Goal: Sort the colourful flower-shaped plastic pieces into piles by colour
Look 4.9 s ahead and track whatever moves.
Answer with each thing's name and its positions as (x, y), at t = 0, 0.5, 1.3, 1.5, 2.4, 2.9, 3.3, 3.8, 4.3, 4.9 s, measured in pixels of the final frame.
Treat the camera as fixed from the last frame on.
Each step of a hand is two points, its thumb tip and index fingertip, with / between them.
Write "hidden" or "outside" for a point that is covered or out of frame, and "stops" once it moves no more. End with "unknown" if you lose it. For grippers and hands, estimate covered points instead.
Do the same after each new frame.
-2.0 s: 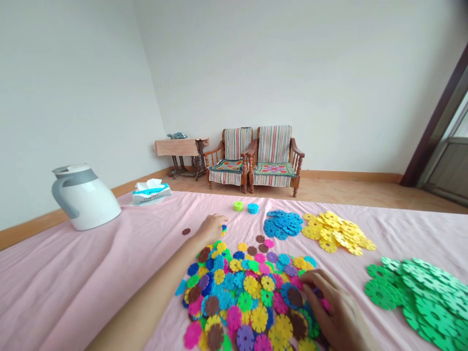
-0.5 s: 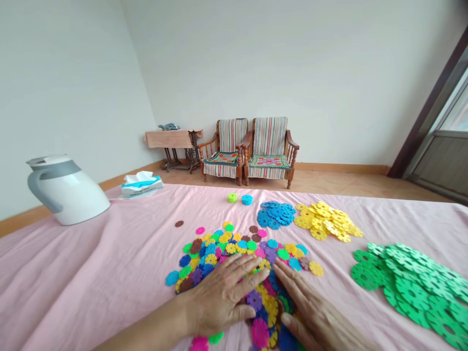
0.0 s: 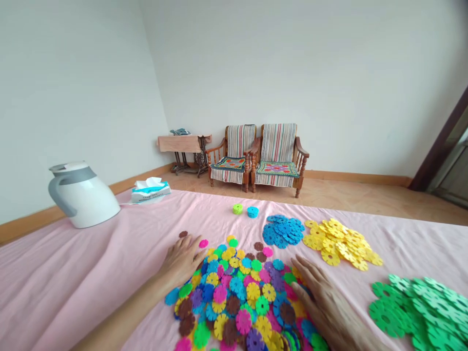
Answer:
heap of mixed-colour flower pieces: (238, 300) (238, 282) (237, 306) stops
left hand: (205, 250)/(203, 238) (221, 245)/(227, 243) (205, 242)/(215, 234) (185, 236)/(192, 235) (224, 248)/(238, 240) (212, 255)/(229, 252) (201, 252)/(211, 251) (205, 264)/(221, 266) (205, 257)/(217, 259) (208, 262)/(224, 260)
right hand: (296, 285)/(294, 262) (275, 278)/(268, 261) (278, 277)/(270, 265) (294, 273)/(287, 268) (292, 274)/(287, 273) (291, 276)/(287, 273) (292, 276)/(287, 269) (254, 266)/(247, 264) (251, 265)/(247, 266) (254, 248)/(251, 252)

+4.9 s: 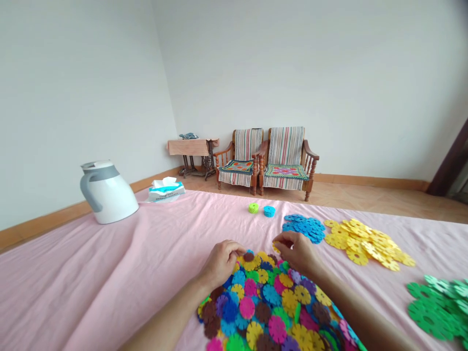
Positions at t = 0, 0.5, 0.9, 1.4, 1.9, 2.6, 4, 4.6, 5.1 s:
heap of mixed-colour flower pieces: (260, 305) (260, 305) (260, 305) (264, 309) (254, 307) (254, 309) (264, 320) stops
small yellow flower piece: (276, 248) (289, 247) (299, 247) (320, 282) hidden hidden (352, 280) stops
large yellow flower piece: hidden hidden hidden hidden hidden hidden (319, 322) (318, 320) (339, 263)
left hand: (232, 256)/(248, 255) (222, 249)/(233, 245) (227, 247)/(236, 246) (249, 257)/(253, 255) (246, 251)/(250, 252) (247, 251)/(250, 251) (245, 248)/(247, 252) stops

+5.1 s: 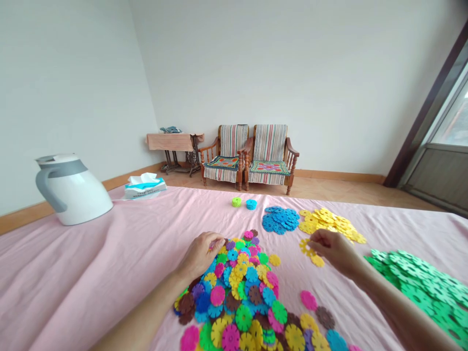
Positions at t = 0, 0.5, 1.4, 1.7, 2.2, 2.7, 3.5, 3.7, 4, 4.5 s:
large yellow flower piece: (308, 247) (335, 229) hidden hidden hidden hidden hidden hidden hidden hidden
small yellow flower piece: hidden hidden hidden (250, 326) (316, 256) (319, 260) stops
pink flower piece: (309, 300) (309, 300) (309, 300) (309, 300) (309, 300) (307, 296) (277, 276) (280, 276) (285, 267) (261, 273)
left hand: (224, 240)/(227, 243) (225, 242)/(228, 243) (225, 243)/(227, 243) (225, 243)/(227, 244) (225, 243)/(228, 245) (225, 244)/(227, 245) (225, 244)/(228, 246) (226, 244)/(228, 246) (226, 242)/(229, 240) (258, 274)/(258, 278)
right hand: (310, 243)/(313, 250) (331, 225)/(329, 224) (263, 347)/(252, 339) (252, 335)/(249, 340) (317, 252)/(315, 254) (317, 303)/(310, 296) (280, 283)/(271, 274) (283, 284)/(276, 277) (288, 271)/(286, 269) (265, 279)/(267, 284)

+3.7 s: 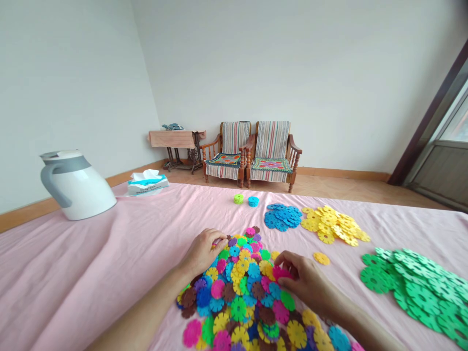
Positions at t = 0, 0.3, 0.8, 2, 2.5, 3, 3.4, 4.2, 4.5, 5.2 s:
heap of mixed-colour flower pieces: (235, 292) (235, 292) (235, 292) (235, 292) (235, 292) (235, 292) (235, 292) (242, 279) (239, 280) (234, 286)
pink flower piece: (282, 273) (288, 264) (263, 270) (225, 214) (225, 214) hidden hidden hidden hidden hidden
pink flower piece: (250, 232) (250, 232) (250, 232) (250, 232) (250, 230) (239, 217) (226, 215) stops
left hand: (228, 240)/(230, 242) (228, 238)/(231, 236) (260, 270)/(260, 274) (222, 213)/(221, 214) (255, 234)/(253, 232) (240, 218)/(241, 224) (220, 215)/(222, 213) outside outside (274, 276)/(277, 273)
right hand: (285, 281)/(278, 274) (290, 268)/(288, 266) (267, 276)/(270, 280) (322, 272)/(321, 274) (317, 272)/(315, 275) (314, 273)/(313, 279) (315, 273)/(313, 278) outside/(346, 317) unknown

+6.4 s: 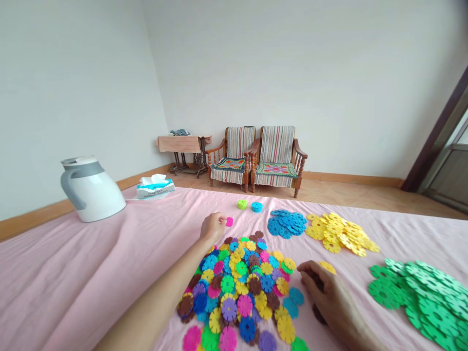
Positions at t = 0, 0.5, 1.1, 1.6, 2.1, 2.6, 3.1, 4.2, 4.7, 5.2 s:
brown flower piece: hidden hidden (246, 276) (237, 246) (254, 221) stops
brown flower piece: (259, 234) (259, 234) (259, 234) (259, 234) (259, 234) (259, 234) (259, 234) (258, 228) (252, 224) (252, 224)
left hand: (227, 222)/(228, 222) (250, 273)/(254, 269) (253, 284)/(256, 285) (245, 250)/(249, 251) (252, 219)/(256, 218) (257, 235)/(255, 233) (254, 238)/(254, 236) (258, 236)/(261, 233) (248, 220)/(249, 219) (242, 241)/(245, 243)

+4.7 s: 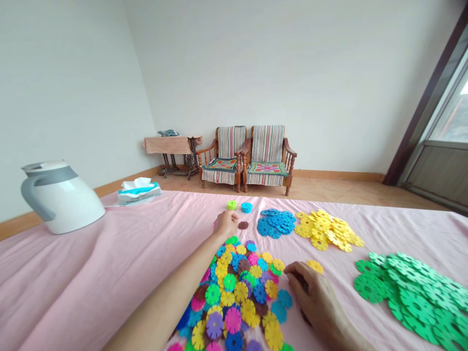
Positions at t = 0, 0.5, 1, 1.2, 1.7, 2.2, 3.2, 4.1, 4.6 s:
small yellow flower piece: hidden (279, 265) (279, 265) (279, 265) (279, 265) (290, 263) (311, 259) stops
left hand: (237, 222)/(239, 221) (231, 245)/(234, 247) (233, 250)/(237, 246) (238, 249)/(244, 244) (248, 253)/(258, 250) (220, 255)/(229, 255) (221, 260)/(228, 262) stops
right hand: (290, 275)/(285, 279) (290, 276)/(285, 280) (291, 275)/(285, 279) (291, 275)/(284, 278) (292, 276)/(285, 279) (286, 279)/(274, 266) (320, 256)/(315, 252) (273, 275)/(269, 275) (271, 280)/(264, 277)

